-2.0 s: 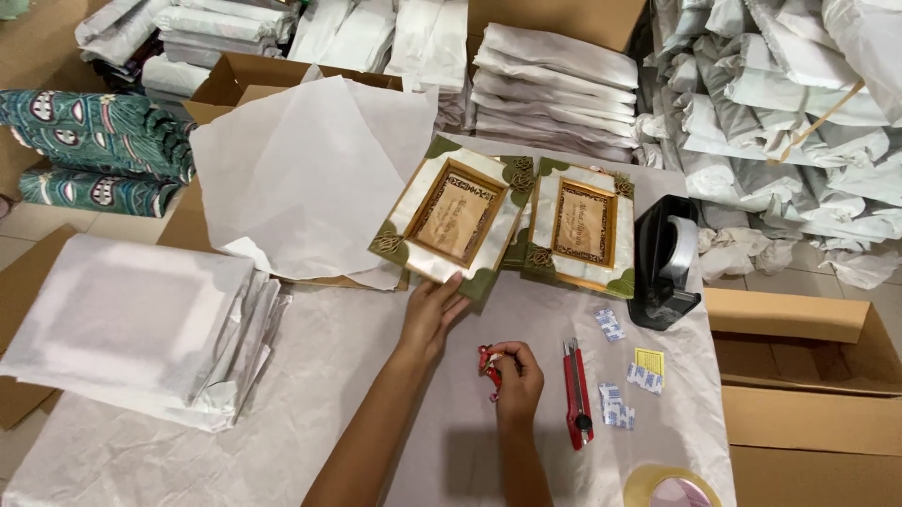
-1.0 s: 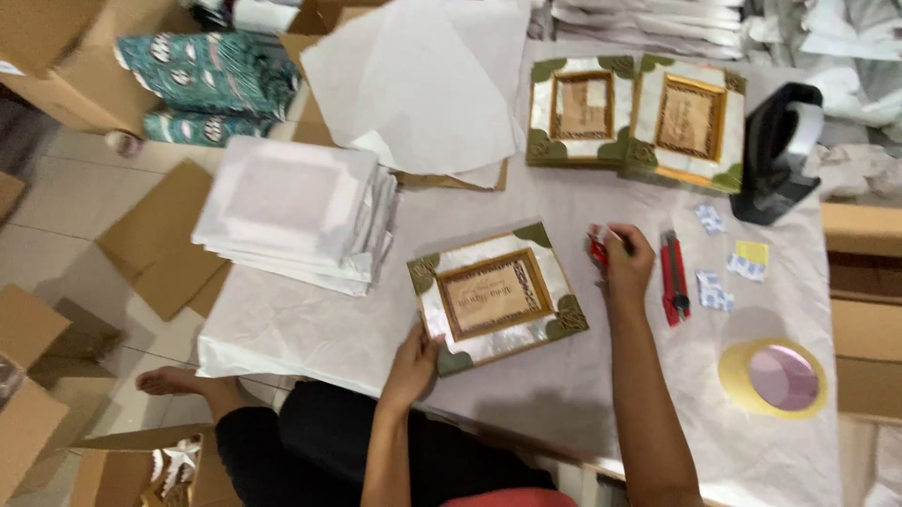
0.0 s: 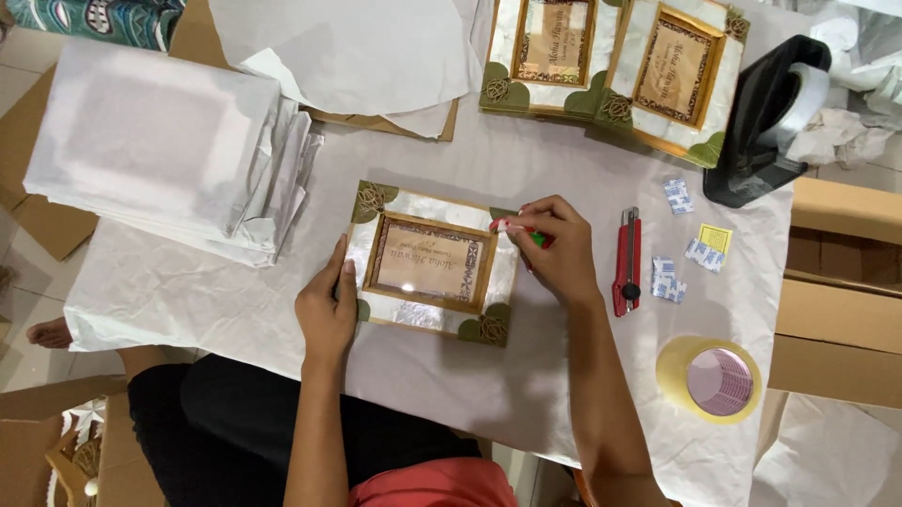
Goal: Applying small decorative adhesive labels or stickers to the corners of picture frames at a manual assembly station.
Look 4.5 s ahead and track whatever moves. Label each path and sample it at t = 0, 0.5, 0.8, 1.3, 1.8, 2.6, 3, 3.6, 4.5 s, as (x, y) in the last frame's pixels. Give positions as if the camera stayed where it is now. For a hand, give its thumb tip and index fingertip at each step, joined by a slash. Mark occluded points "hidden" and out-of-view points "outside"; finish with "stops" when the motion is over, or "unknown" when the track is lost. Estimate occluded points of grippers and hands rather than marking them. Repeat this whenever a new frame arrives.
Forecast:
small red floral cloth: (524, 235) (527, 255) (526, 238) (528, 246) (527, 247) (526, 246) (532, 268) (524, 231) (527, 250)
right hand: (512, 231)/(507, 219) (510, 257)/(505, 245) (513, 230)/(511, 218) (507, 244)/(506, 233) (509, 243)/(509, 233) (511, 236)/(509, 223) (511, 270)/(505, 261) (512, 222)/(510, 213) (509, 247)/(505, 234)

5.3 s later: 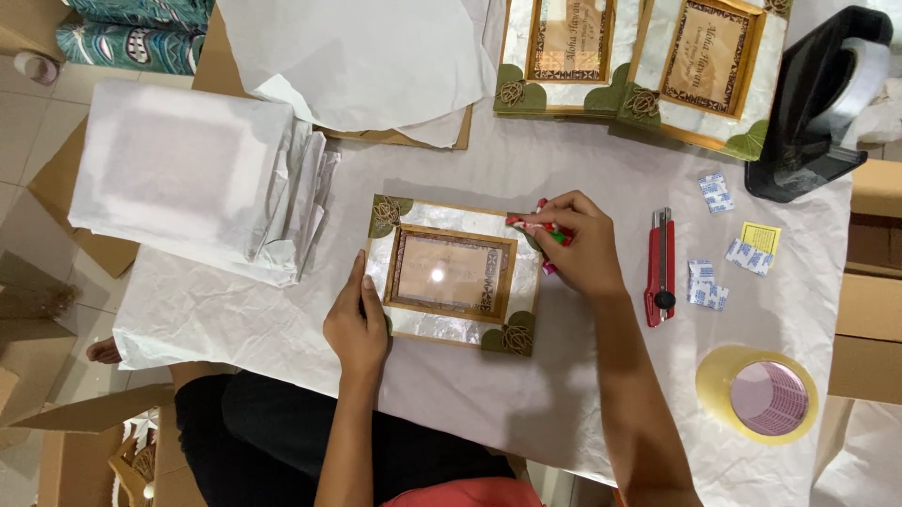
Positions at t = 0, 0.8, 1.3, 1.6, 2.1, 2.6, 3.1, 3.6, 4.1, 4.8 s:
small red floral cloth: (545, 231) (554, 276) (549, 235) (547, 233) (550, 269) (546, 222) (530, 221) (530, 221) (527, 227) (537, 229)
right hand: (531, 230)/(526, 215) (531, 284)/(523, 273) (532, 233)/(532, 220) (532, 231)/(530, 217) (528, 269)/(521, 256) (556, 214)/(551, 200) (538, 236)/(534, 242) (526, 231)/(523, 220) (524, 239)/(518, 230) (525, 224)/(523, 208)

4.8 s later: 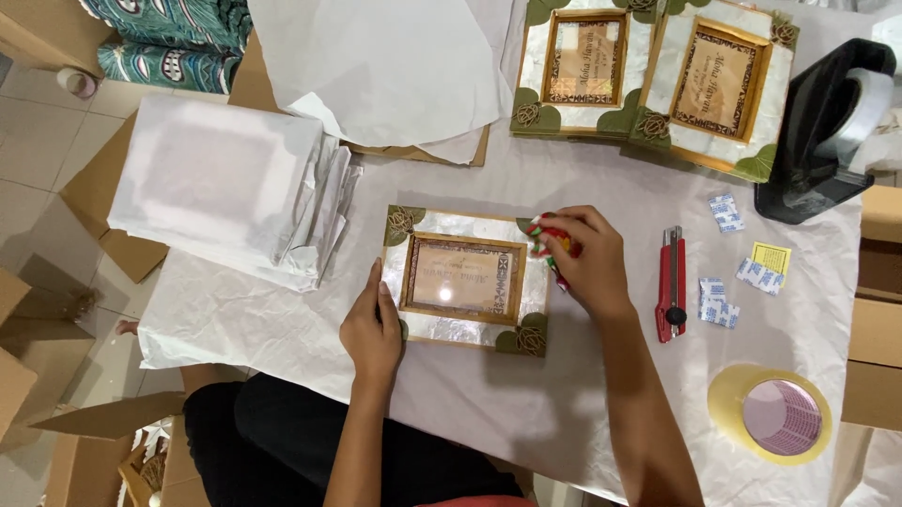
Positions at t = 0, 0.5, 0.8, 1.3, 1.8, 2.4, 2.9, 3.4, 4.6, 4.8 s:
small red floral cloth: (552, 244) (536, 245) (535, 278) (542, 265) (542, 265) (554, 257) (549, 272) (545, 252) (523, 252) (507, 262)
left hand: (381, 286)/(379, 258) (378, 288)/(376, 260) (378, 288)/(375, 259) (376, 288)/(377, 269) (510, 287)/(515, 262) (545, 274)/(550, 264) (538, 293)/(547, 282) (534, 266)/(541, 259) (502, 267)/(511, 259) (486, 263)/(492, 264)
right hand: (541, 238)/(539, 223) (539, 252)/(537, 241) (539, 285)/(533, 276) (558, 232)/(552, 216) (555, 237)/(550, 215) (556, 234)/(550, 215) (547, 243)/(547, 216) (550, 243)/(549, 217) (546, 242)/(546, 219) (544, 240)/(545, 218)

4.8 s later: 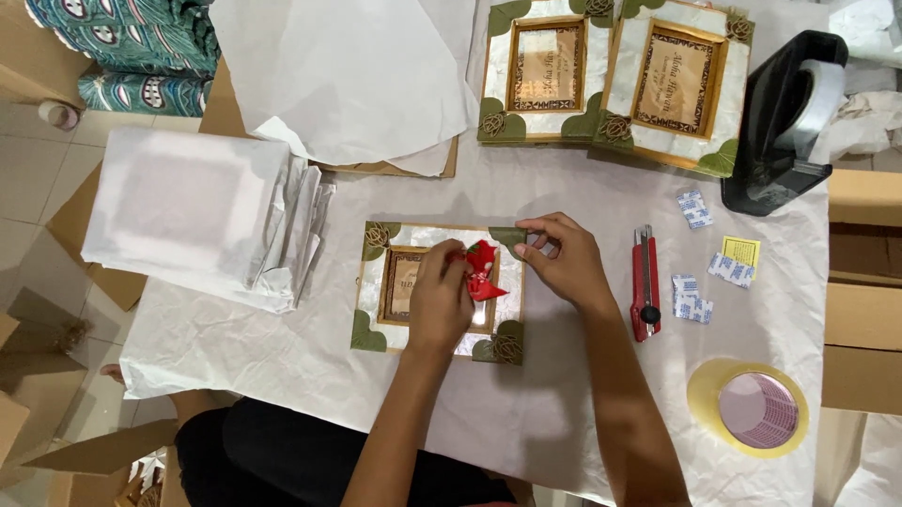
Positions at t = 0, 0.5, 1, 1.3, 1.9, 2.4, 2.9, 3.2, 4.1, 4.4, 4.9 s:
pearly picture frame with green corners: (440, 290) (440, 291) (441, 291) (442, 290) (441, 289) (441, 288) (442, 288) (441, 289) (442, 291) (443, 290) (475, 284)
small red floral cloth: (482, 272) (515, 288) (505, 283) (514, 251) (453, 225) (434, 225) (477, 232) (503, 233) (419, 230) (419, 231) (494, 230)
left hand: (462, 273)/(468, 274) (502, 291)/(513, 284) (502, 288)/(509, 283) (502, 255)/(510, 246) (447, 234)/(453, 228) (423, 234)/(429, 214) (471, 240)/(477, 233) (509, 244)/(504, 238) (420, 235)/(421, 233) (419, 237)/(420, 234) (496, 238)/(498, 236)
right hand: (517, 248)/(517, 225) (517, 249)/(517, 225) (517, 249)/(518, 224) (522, 251)/(517, 224) (521, 248)/(521, 222) (520, 247)/(520, 222) (520, 245)/(519, 222) (519, 247)/(519, 223) (521, 247)/(521, 223) (523, 249)/(522, 226) (552, 235)/(553, 216)

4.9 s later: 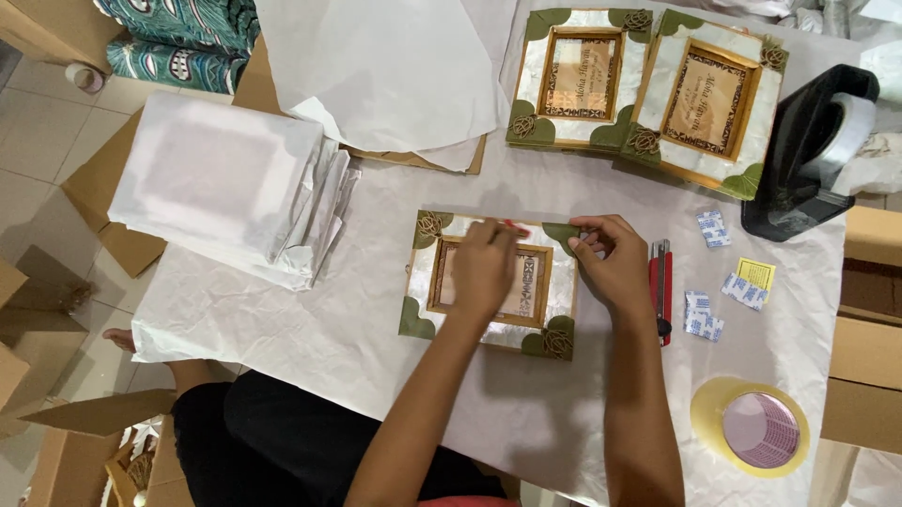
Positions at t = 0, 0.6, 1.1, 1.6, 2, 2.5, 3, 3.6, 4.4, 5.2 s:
small red floral cloth: (514, 230) (493, 232) (505, 234) (554, 237) (504, 228) (461, 224) (494, 228) (567, 242) (460, 225) (523, 231)
left hand: (516, 238)/(518, 237) (485, 242)/(494, 235) (496, 238)/(509, 231) (541, 242)/(551, 234) (492, 236)/(506, 230) (450, 232)/(460, 226) (482, 236)/(492, 226) (554, 242)/(562, 235) (451, 230)/(463, 225) (510, 238)/(520, 230)

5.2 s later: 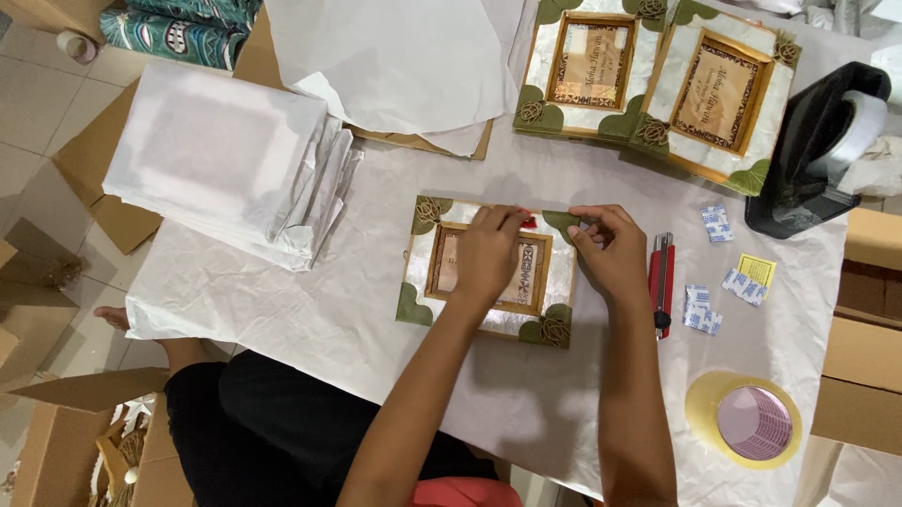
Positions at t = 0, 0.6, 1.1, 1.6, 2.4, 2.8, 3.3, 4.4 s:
small red floral cloth: (527, 220) (534, 222) (456, 210) (430, 216) (453, 213) (406, 217) (455, 215) (425, 221)
left hand: (514, 227)/(525, 218) (515, 230)/(535, 222) (442, 212)/(457, 209) (419, 210)/(432, 203) (438, 217)/(450, 208) (407, 207)/(408, 196) (441, 217)/(452, 211) (407, 235)/(419, 221)

